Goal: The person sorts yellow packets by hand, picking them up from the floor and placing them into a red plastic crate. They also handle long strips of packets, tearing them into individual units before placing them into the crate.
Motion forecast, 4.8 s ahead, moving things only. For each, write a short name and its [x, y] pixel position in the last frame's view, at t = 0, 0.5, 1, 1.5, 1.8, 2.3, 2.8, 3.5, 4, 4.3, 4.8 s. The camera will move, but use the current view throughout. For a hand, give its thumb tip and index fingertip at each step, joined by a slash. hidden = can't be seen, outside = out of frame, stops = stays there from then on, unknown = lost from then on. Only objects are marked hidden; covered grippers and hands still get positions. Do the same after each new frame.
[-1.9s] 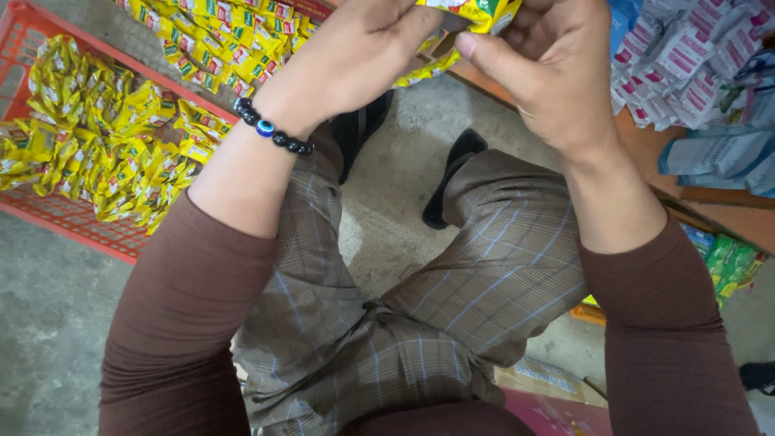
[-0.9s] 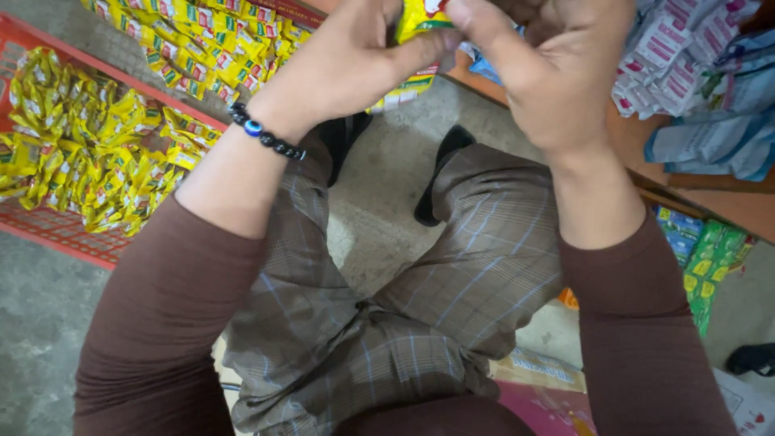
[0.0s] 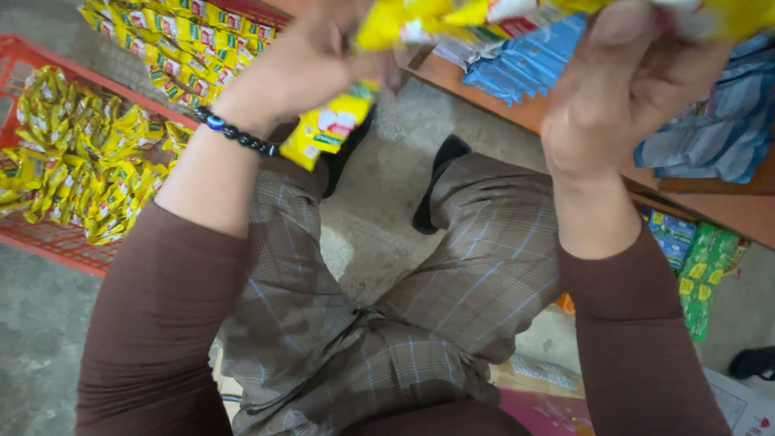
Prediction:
strip of yellow packets: [466, 17] [363, 43] [403, 52] [393, 24] [369, 39] [274, 67] [116, 288] [185, 224] [197, 223] hidden hidden
left hand: [396, 69]/[399, 56] outside/[309, 4] [363, 10]/[368, 13] [399, 3]/outside outside [179, 33]/[213, 28] [82, 289]/[92, 269] [193, 226]/[170, 220] [195, 242]/[183, 217] [200, 237]/[169, 205] [272, 117]/[261, 101]
right hand: [616, 22]/[651, 23] [401, 135]/[402, 51] [368, 105]/[370, 6] [381, 51]/outside [345, 102]/outside [282, 143]/[237, 80] [305, 263]/[262, 231] [296, 256]/[253, 222] [298, 247]/[250, 212] [305, 262]/[257, 213] [337, 267]/[282, 240]

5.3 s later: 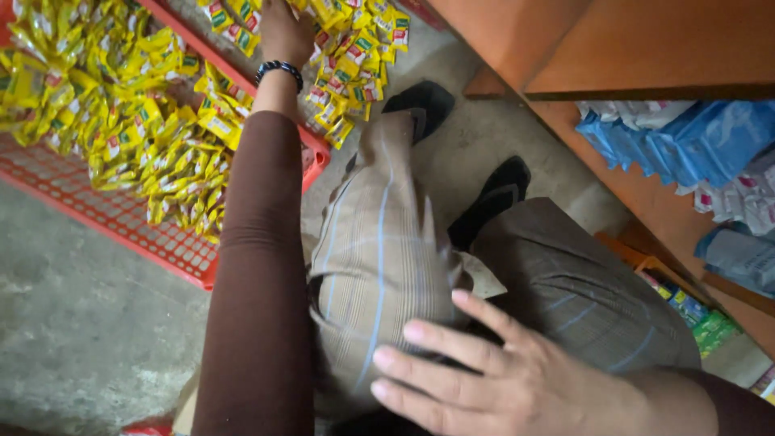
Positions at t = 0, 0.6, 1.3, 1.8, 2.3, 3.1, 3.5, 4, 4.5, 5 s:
strip of yellow packets: hidden hidden outside outside [485, 230] [603, 263] [732, 292] [732, 261] outside outside
left hand: [303, 12]/outside [302, 24]/[294, 7] outside unknown
right hand: [431, 409]/[380, 386] [445, 413]/[391, 388] [472, 333]/[474, 266] [513, 259]/[533, 199] [522, 303]/[509, 263] [603, 290]/[596, 228] outside/[768, 250] outside [673, 202]/outside [692, 172]/outside

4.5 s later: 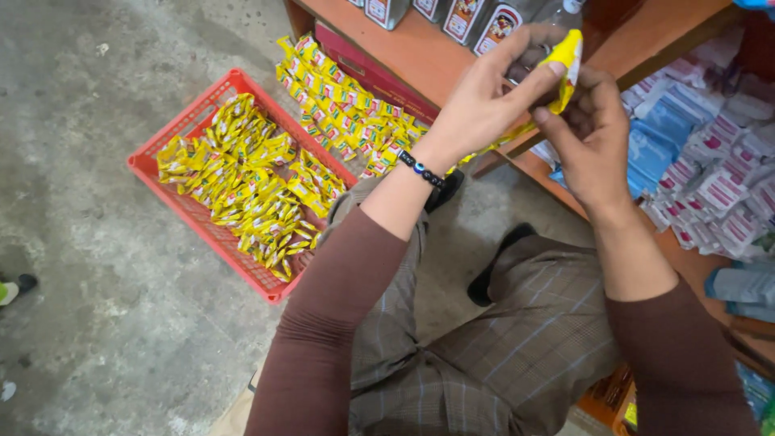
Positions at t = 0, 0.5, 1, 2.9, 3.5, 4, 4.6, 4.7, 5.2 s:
strip of yellow packets: [559, 67] [564, 67] [559, 87] [499, 92] [483, 98] [494, 94] [496, 106] [503, 103] [469, 94]
left hand: [559, 72]/[564, 40] [565, 89]/[566, 52] [557, 67]/[546, 68] [480, 33]/[476, 47] [463, 12]/[453, 5] [497, 40]/[487, 9] [496, 51]/[493, 4] [488, 46]/[480, 1] [449, 14]/[451, 14]
right hand: [537, 118]/[559, 78] [542, 109]/[562, 68] [546, 110]/[571, 70] [501, 146]/[513, 83] [471, 139]/[464, 126] [477, 166]/[468, 140] [476, 138]/[470, 105] [488, 129]/[479, 102] [467, 159]/[460, 115]

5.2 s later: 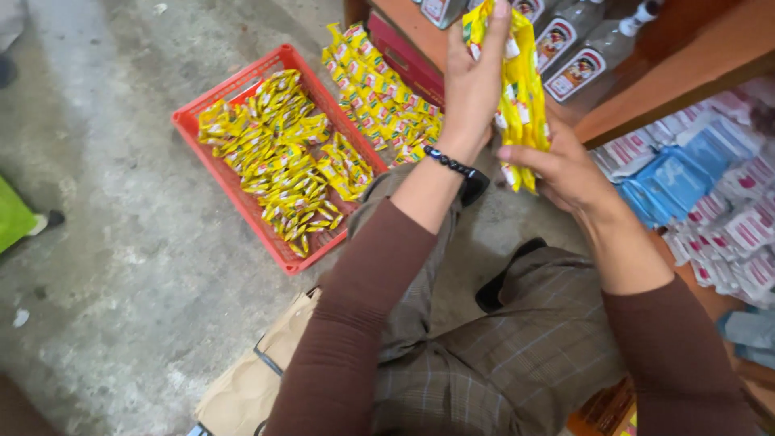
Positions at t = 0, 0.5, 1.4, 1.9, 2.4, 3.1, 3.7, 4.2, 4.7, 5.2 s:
strip of yellow packets: [516, 94] [487, 77] [322, 245] [296, 202] [320, 225] [318, 228] hidden hidden hidden hidden
left hand: [512, 16]/[511, 20] [470, 23]/[452, 12] [313, 227]/[309, 221] [303, 206]/[282, 185] [326, 237]/[317, 225] [301, 230]/[298, 222] [383, 150]/[381, 136] [411, 130]/[406, 135] [401, 121]/[406, 128] [382, 116]/[387, 116]
right hand: [503, 154]/[503, 113] [492, 152]/[517, 80] [416, 253]/[407, 201] [409, 250]/[402, 200] [406, 253]/[398, 200] [412, 253]/[404, 202] [446, 274]/[420, 256] [466, 241]/[444, 231] [478, 253]/[448, 243] [468, 242]/[458, 227]

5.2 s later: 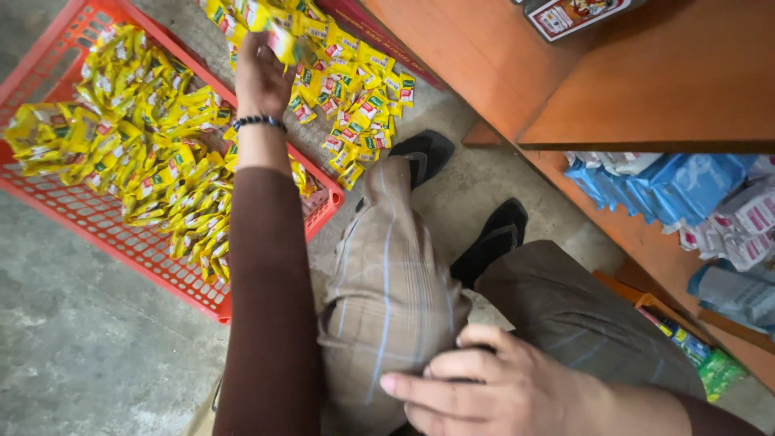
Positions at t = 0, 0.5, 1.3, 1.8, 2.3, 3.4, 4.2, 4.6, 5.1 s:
strip of yellow packets: [272, 29] [255, 59] [671, 209] [553, 226] [550, 201] [532, 208] [612, 191] [607, 271] [465, 255]
left hand: [254, 39]/[261, 33] [322, 105]/[310, 91] [519, 272]/[432, 244] [557, 320]/[616, 229] [532, 279]/[546, 240] [570, 233]/[560, 220] [692, 320]/[643, 226] [576, 386]/[583, 351] [416, 281]/[492, 262]
right hand: [434, 424]/[415, 409] [473, 282]/[481, 242] [668, 258]/[673, 247] [554, 267]/[628, 213] [578, 292]/[640, 219] [579, 253]/[596, 233] [606, 221]/[623, 200] outside [561, 404]/[598, 432]

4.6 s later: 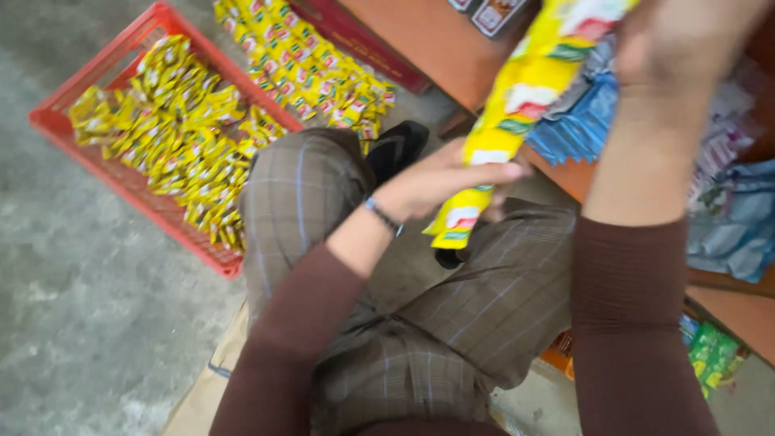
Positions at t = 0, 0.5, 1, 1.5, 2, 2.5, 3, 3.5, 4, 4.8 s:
strip of yellow packets: [527, 103] [419, 69] [189, 161] [254, 170] [287, 144] [276, 150] [269, 159] [269, 159] hidden hidden
strip of yellow packets: hidden hidden hidden hidden hidden hidden [304, 91] [299, 81] outside [553, 45]
left hand: [506, 167]/[518, 166] [385, 76]/[438, 77] [86, 145]/[82, 132] [254, 160]/[231, 158] [295, 154]/[255, 145] [294, 159]/[284, 140] [322, 102]/[319, 105] [309, 84]/[310, 92] outside outside
right hand: outside [467, 92]/[476, 67] [422, 148]/[422, 116] [345, 178]/[325, 160] [350, 173]/[327, 151] [432, 153]/[426, 128] [457, 168]/[443, 132] [449, 156]/[436, 123] [473, 90]/[488, 32] [574, 80]/[584, 59]

